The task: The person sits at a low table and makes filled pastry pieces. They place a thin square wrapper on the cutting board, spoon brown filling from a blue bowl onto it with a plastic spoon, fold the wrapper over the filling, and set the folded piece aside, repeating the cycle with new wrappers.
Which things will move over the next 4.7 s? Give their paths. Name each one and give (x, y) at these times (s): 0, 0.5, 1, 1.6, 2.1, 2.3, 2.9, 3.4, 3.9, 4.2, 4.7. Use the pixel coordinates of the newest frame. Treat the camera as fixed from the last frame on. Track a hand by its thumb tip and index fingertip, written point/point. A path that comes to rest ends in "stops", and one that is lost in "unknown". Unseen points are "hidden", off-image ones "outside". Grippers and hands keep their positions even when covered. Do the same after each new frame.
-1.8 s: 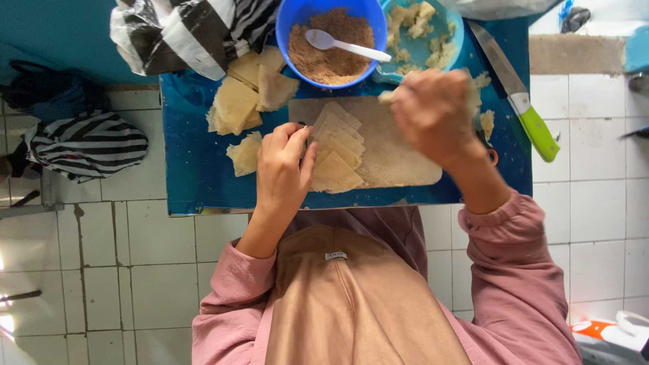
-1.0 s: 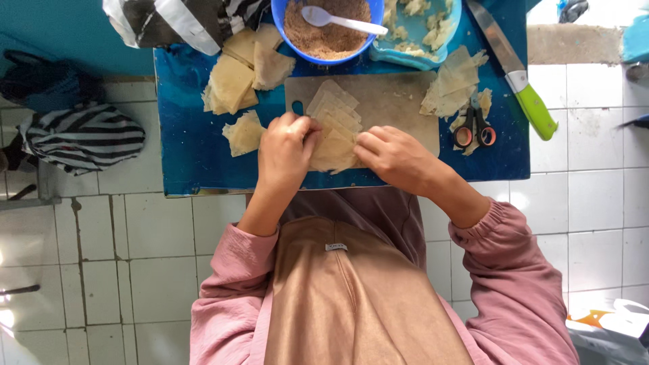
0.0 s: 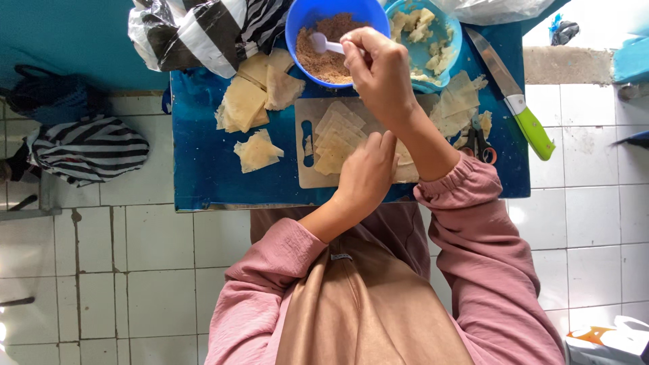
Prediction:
white plastic spoon: (338, 48) (370, 40) (419, 151) (423, 142) (352, 38) stops
thin pastry wrapper: (403, 152) (402, 146) (386, 149) (390, 153) (391, 152) (390, 151) (383, 148) stops
left hand: (394, 157)/(390, 143) (381, 152)/(384, 133) (367, 151)/(366, 127) (376, 155)/(376, 130) (377, 156)/(377, 145) (380, 157)/(379, 153) (376, 162)/(379, 139) (377, 169)/(378, 159) (375, 153)/(371, 149) (373, 159)/(373, 153) (375, 150)/(371, 144)
right hand: (347, 39)/(344, 38) (409, 31)/(399, 34) (456, 156)/(449, 152) (467, 147)/(458, 144) (382, 35)/(382, 38) (406, 144)/(416, 145) (403, 142)/(407, 134) (390, 164)/(392, 158) (384, 158)/(391, 155) stops

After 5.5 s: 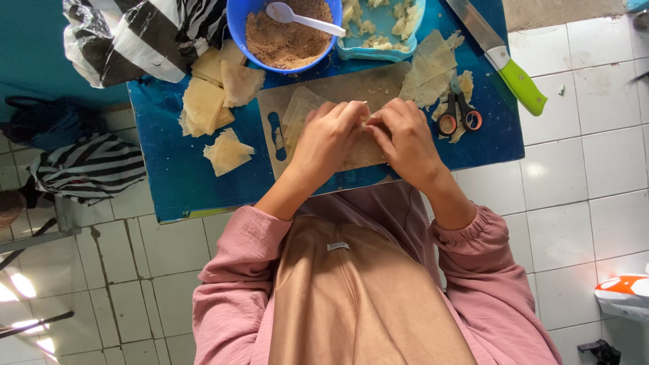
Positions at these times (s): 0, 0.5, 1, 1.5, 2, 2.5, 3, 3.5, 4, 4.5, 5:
white plastic spoon: (304, 20) (304, 20) (304, 20) (304, 20) (304, 20) (304, 20) (304, 20) (310, 21) (293, 27) (355, 59) (385, 137)
thin pastry wrapper: (365, 121) (360, 117) (372, 110) (359, 104) (372, 76) hidden hidden hidden hidden hidden hidden
thin pastry wrapper: hidden hidden hidden hidden (319, 146) (319, 146) (366, 127) (375, 123) (373, 124) (365, 123) (362, 122)
left hand: (360, 130)/(363, 111) (358, 124)/(360, 107) (355, 125)/(370, 92) (332, 122)/(343, 77) (302, 136)/(275, 90) (304, 118)/(298, 114) (306, 132)/(305, 119) (355, 134)/(354, 128) (362, 139)/(364, 123) (351, 136)/(343, 100) (348, 131)/(337, 94)
right hand: (370, 129)/(372, 123) (367, 128)/(369, 118) (367, 124)/(371, 111) (364, 110)/(364, 100) (381, 81)/(385, 69) (367, 119)/(359, 108) (397, 133)/(382, 120) (331, 19)/(340, 5) (300, 5)/(294, 12) (408, 45)/(392, 51) (411, 159)/(407, 147)

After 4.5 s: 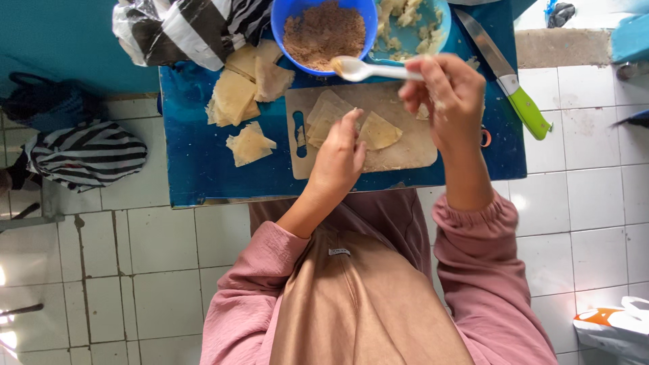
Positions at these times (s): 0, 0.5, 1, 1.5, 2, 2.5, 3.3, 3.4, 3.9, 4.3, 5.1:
white plastic spoon: (380, 70) (399, 145) (355, 46) (319, 42) stops
thin pastry wrapper: (378, 132) (376, 131) (381, 131) (381, 134) (378, 133) (375, 132) (374, 126) (375, 127) (373, 124) (374, 121) (369, 111)
left hand: (362, 144)/(359, 109) (359, 139)/(354, 102) (372, 139)/(370, 111) (373, 144)/(369, 135) (370, 146)/(372, 126) (369, 155)/(369, 145) (359, 145)/(367, 133) (365, 137)/(366, 126) (352, 137)/(358, 124) (351, 142)/(354, 114) (344, 135)/(353, 98)
right hand: (429, 63)/(412, 67) (420, 170)/(418, 158) (377, 71)/(374, 49) (393, 143)/(403, 141) (384, 142)/(382, 137) (389, 151)/(384, 139) (380, 135)/(382, 131) (380, 131)/(384, 127) (383, 129)/(387, 124) (387, 124)/(383, 114) (377, 118)/(378, 106)

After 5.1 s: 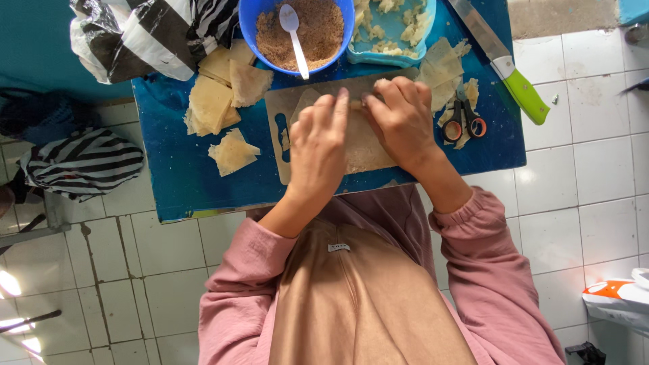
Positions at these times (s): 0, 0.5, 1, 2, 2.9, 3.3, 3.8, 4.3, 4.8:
white plastic spoon: (295, 40) (295, 40) (295, 40) (303, 29) (339, 21) (397, 135) (377, 155) (282, 13) (281, 17)
thin pastry wrapper: (357, 105) (359, 89) hidden hidden hidden hidden hidden hidden hidden
thin pastry wrapper: hidden (325, 134) (325, 134) (367, 147) (366, 139) (360, 144) stops
left hand: (334, 131)/(340, 92) (303, 135)/(286, 104) (308, 116)/(302, 114) (359, 141)/(352, 132) (350, 136)/(347, 128) (339, 142)/(334, 135) (343, 146)/(338, 135) (354, 148)/(350, 144) (356, 152)/(353, 147)
right hand: (368, 111)/(367, 98) (370, 94)/(374, 78) (371, 117)/(364, 107) (306, 54)/(309, 29) (371, 6)/(358, 5) (426, 136)/(412, 128) (395, 180)/(389, 168) (298, 37)/outside (375, 145)/(381, 142)

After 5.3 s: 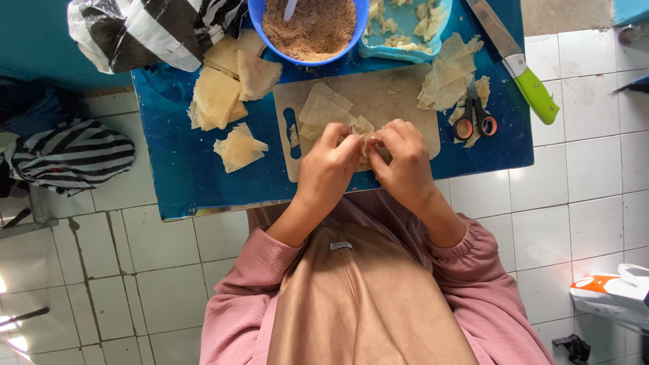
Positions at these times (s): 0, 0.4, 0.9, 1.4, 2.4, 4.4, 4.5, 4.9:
white plastic spoon: (291, 8) (291, 8) (291, 8) (291, 8) (291, 8) hidden (294, 5) (345, 1)
left hand: (359, 147)/(359, 139) (356, 165)/(354, 149) (359, 151)/(355, 141) (357, 145)/(354, 137) (356, 150)/(353, 138) (310, 119)/(307, 103) (311, 118)/(309, 104) (316, 115)/(316, 105)

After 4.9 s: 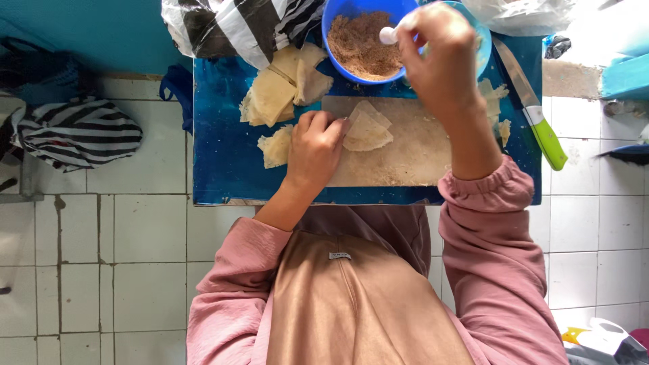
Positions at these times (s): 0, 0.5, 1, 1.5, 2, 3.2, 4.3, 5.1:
white plastic spoon: (398, 33) (373, 63) (394, 43) (399, 57) (399, 57) (418, 71) (406, 85) (347, 54)
thin pastry wrapper: (367, 134) (367, 134) (367, 134) (367, 134) (374, 135) (399, 150) (407, 152) (397, 151)
left hand: (344, 130)/(347, 121) (343, 124)/(343, 115) (347, 143)/(341, 137) (338, 119)/(335, 117) (341, 114)/(336, 111) (373, 143)/(369, 134) (381, 152)/(380, 135) (380, 159)/(376, 152)
right hand: (399, 29)/(403, 31) (368, 99)/(360, 75) (404, 15)/(398, 24) (420, 78)/(434, 72) (396, 135)/(402, 134) (461, 66)/(443, 63) (427, 106)/(431, 99) (399, 157)/(401, 151)

